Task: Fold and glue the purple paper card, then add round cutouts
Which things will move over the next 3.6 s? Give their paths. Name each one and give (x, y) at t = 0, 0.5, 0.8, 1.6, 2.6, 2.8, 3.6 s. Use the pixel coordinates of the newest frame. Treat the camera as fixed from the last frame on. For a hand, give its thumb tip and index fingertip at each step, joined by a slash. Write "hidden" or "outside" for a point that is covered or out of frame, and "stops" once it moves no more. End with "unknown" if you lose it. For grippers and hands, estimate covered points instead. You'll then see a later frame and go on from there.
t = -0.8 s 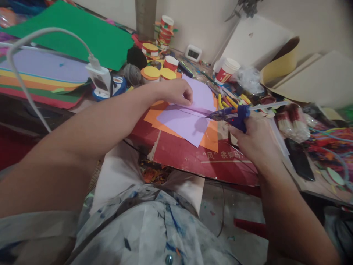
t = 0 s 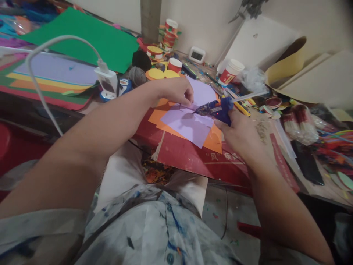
blue hot glue gun: (218, 109) (209, 105) (213, 108) (215, 109) (206, 107) (216, 110) (212, 109)
right hand: (216, 120)/(215, 118) (208, 116)/(208, 115) (213, 119)/(212, 117) (215, 122)/(216, 121) (205, 119)/(205, 117) (215, 122)/(215, 121) (211, 121)/(211, 120)

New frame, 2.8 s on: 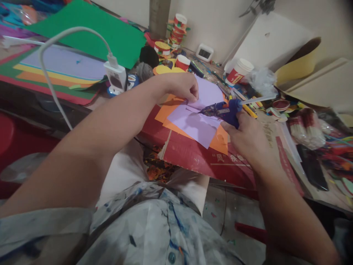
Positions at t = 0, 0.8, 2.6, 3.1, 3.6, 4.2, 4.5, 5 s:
blue hot glue gun: (226, 110) (221, 109) hidden (272, 125) (283, 136) (279, 141) stops
left hand: (191, 102)/(196, 104) (191, 102)/(195, 104) (193, 104)/(192, 105) (194, 104)/(196, 104) (198, 111)/(203, 109) (196, 113)/(204, 111) (194, 113)/(205, 110) (191, 114)/(202, 105)

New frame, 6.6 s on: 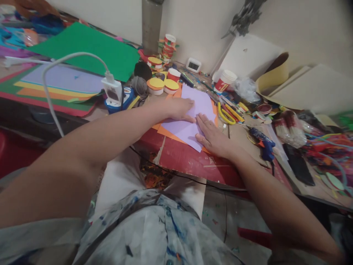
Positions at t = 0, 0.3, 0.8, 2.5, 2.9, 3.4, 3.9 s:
folded purple paper card: (200, 105) (200, 106) (195, 104) (193, 106) (196, 102) (217, 88) (227, 103)
right hand: (193, 137)/(194, 118) (213, 131)/(209, 114) (193, 121)/(198, 108) (186, 124)/(187, 108) (196, 113)/(189, 114) (240, 81)/(230, 82) (253, 75)/(244, 88)

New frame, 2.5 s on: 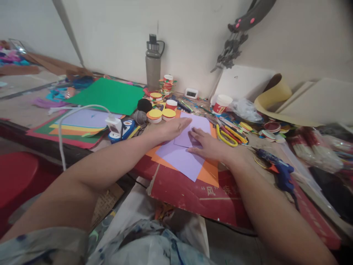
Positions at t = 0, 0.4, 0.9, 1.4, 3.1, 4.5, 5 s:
folded purple paper card: (192, 130) (193, 128) (208, 116) (219, 129) (195, 132) (194, 129) (194, 133)
right hand: (185, 149)/(187, 132) (193, 138)/(188, 139) (225, 111)/(219, 110) (232, 107)/(229, 116) (209, 129)/(207, 130) (199, 149)/(196, 145) (192, 144)/(205, 147)

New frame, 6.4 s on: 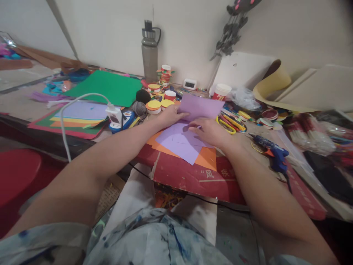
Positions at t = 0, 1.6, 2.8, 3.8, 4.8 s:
blue hot glue gun: (274, 151) hidden (216, 118) (197, 118) (212, 116)

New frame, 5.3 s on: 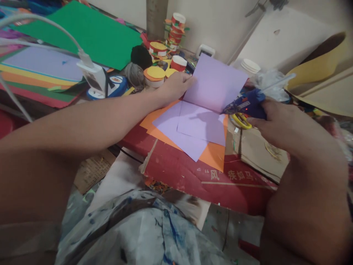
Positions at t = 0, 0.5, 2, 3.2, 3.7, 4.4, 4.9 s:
blue hot glue gun: (248, 104) (221, 103) (216, 100) hidden (231, 101) (216, 98) (212, 95)
folded purple paper card: (210, 98) (210, 91) (211, 88) (209, 98) (209, 94) (209, 85) (210, 83)
right hand: (245, 114)/(247, 112) (219, 117)/(218, 109) (215, 114)/(214, 112) unknown

